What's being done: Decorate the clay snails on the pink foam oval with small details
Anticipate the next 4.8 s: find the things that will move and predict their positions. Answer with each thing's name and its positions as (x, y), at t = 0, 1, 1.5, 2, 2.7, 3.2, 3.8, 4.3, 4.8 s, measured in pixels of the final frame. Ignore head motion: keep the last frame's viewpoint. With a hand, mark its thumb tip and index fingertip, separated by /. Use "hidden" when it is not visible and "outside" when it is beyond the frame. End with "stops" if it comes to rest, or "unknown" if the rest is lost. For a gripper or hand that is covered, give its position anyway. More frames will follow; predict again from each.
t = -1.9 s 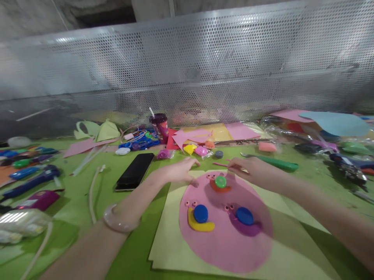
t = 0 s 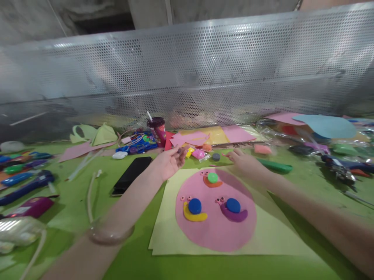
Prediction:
pink sculpting tool: hidden (225, 162) (224, 163) (223, 165) (223, 165) (222, 165) (223, 163) (216, 165) (216, 165)
left hand: (180, 148)/(183, 148) (203, 186)/(208, 174) (202, 187)/(209, 176) (201, 187)/(209, 176) (202, 187)/(209, 175) (202, 186)/(209, 175) (202, 187)/(210, 175) (200, 184)/(210, 175) (201, 185)/(211, 176)
right hand: (233, 162)/(228, 158) (217, 161)/(217, 165) (218, 163)/(221, 170) (218, 163)/(221, 169) (218, 164)/(221, 169) (218, 164)/(221, 169) (217, 162)/(221, 169) (211, 168)/(213, 175) (211, 168)/(214, 176)

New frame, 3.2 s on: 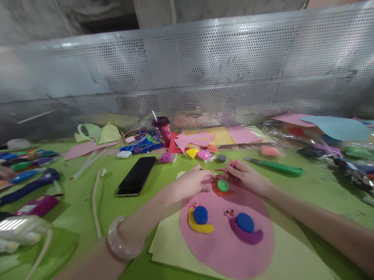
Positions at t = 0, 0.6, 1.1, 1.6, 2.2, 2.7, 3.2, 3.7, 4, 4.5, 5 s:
yellow paper with pink oval and clay snails: (226, 226) (226, 226) (226, 226) (226, 226) (226, 226) (226, 226) (226, 226) (225, 225) (221, 218) stops
pink sculpting tool: (230, 167) (230, 165) (224, 166) (224, 167) (226, 165) (229, 163) (229, 163) (239, 155) (246, 148) hidden hidden
left hand: (208, 188)/(215, 177) (209, 190)/(216, 177) (207, 186)/(217, 177) (208, 187)/(217, 178) (208, 187)/(217, 179) (209, 189)/(217, 178) (207, 188)/(217, 176) (208, 189)/(215, 174) (204, 177)/(204, 157) (208, 163)/(210, 165) (218, 167)/(223, 172)
right hand: (226, 165)/(229, 171) (225, 164)/(228, 171) (218, 169)/(221, 177) (218, 170)/(221, 178) (220, 165)/(226, 175) (222, 163)/(226, 171) (222, 165)/(224, 173) (233, 153)/(237, 164) (247, 150)/(252, 158) (238, 170)/(239, 172) (229, 186)/(227, 190)

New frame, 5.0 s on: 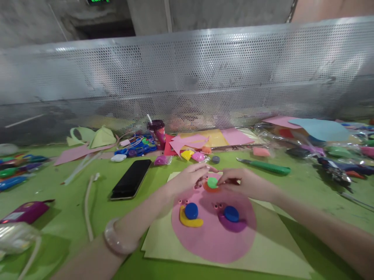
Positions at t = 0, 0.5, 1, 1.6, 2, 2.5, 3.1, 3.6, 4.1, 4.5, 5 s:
small dark clay piece: hidden (218, 174) (218, 172) (216, 172) (193, 154) (217, 169) (220, 174) (219, 173) (219, 172) stops
left hand: (210, 168)/(216, 172) (219, 174)/(220, 179) (222, 174)/(217, 179) (217, 171)/(213, 175) (196, 153)/(193, 157) (217, 168)/(214, 174) (222, 172)/(219, 180) (221, 172)/(218, 181) (222, 170)/(217, 180) (221, 167)/(215, 178) (220, 168)/(214, 175)
right hand: (221, 185)/(219, 190) (224, 170)/(217, 173) (225, 172)/(220, 175) (222, 174)/(217, 177) (230, 164)/(226, 165) (224, 173)/(218, 171) (225, 176)/(219, 179) (224, 174)/(219, 175) (225, 174)/(220, 177) (225, 171)/(219, 174) (224, 172)/(219, 172)

